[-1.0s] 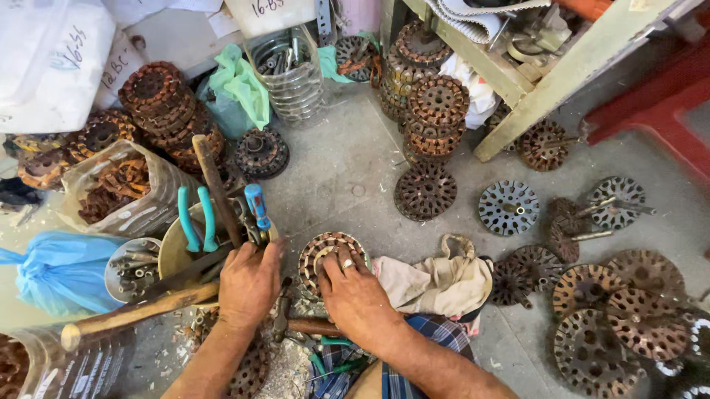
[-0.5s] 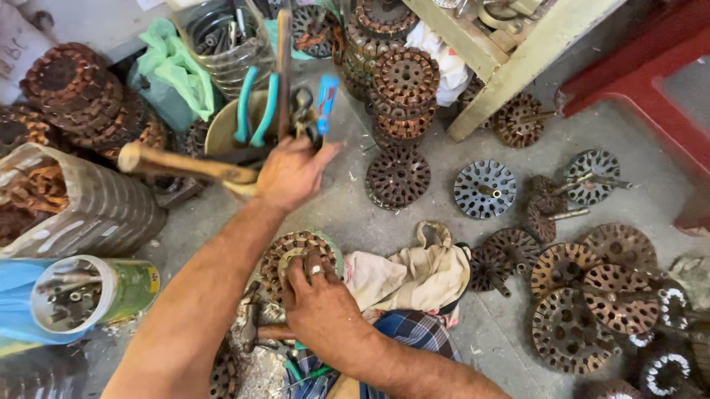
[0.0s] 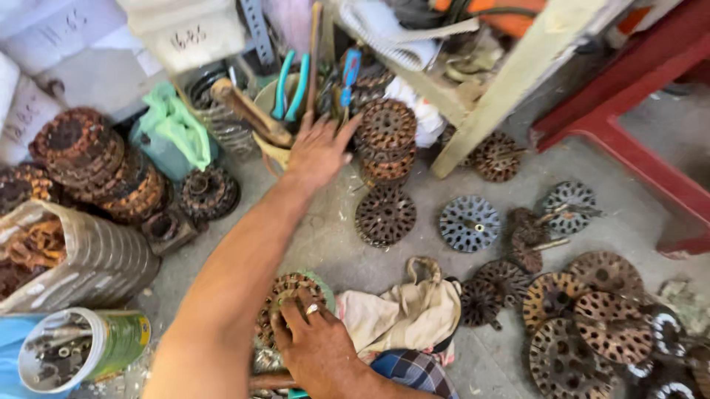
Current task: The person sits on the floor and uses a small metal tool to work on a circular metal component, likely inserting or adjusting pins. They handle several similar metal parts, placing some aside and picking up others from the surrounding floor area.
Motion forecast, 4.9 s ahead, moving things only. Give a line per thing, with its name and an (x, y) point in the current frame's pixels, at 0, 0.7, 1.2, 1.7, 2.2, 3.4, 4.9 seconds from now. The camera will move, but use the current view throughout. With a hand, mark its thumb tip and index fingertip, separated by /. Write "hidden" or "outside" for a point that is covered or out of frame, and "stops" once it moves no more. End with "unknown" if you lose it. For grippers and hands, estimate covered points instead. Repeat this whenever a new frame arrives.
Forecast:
cream plastic bucket of hand tools: (291, 122) (291, 157) stops
yellow-handled pliers: hidden hidden hidden outside (380, 308) (373, 292) (373, 292)
right hand: (268, 378)/(277, 317) outside outside outside (371, 370)/(372, 343) outside outside

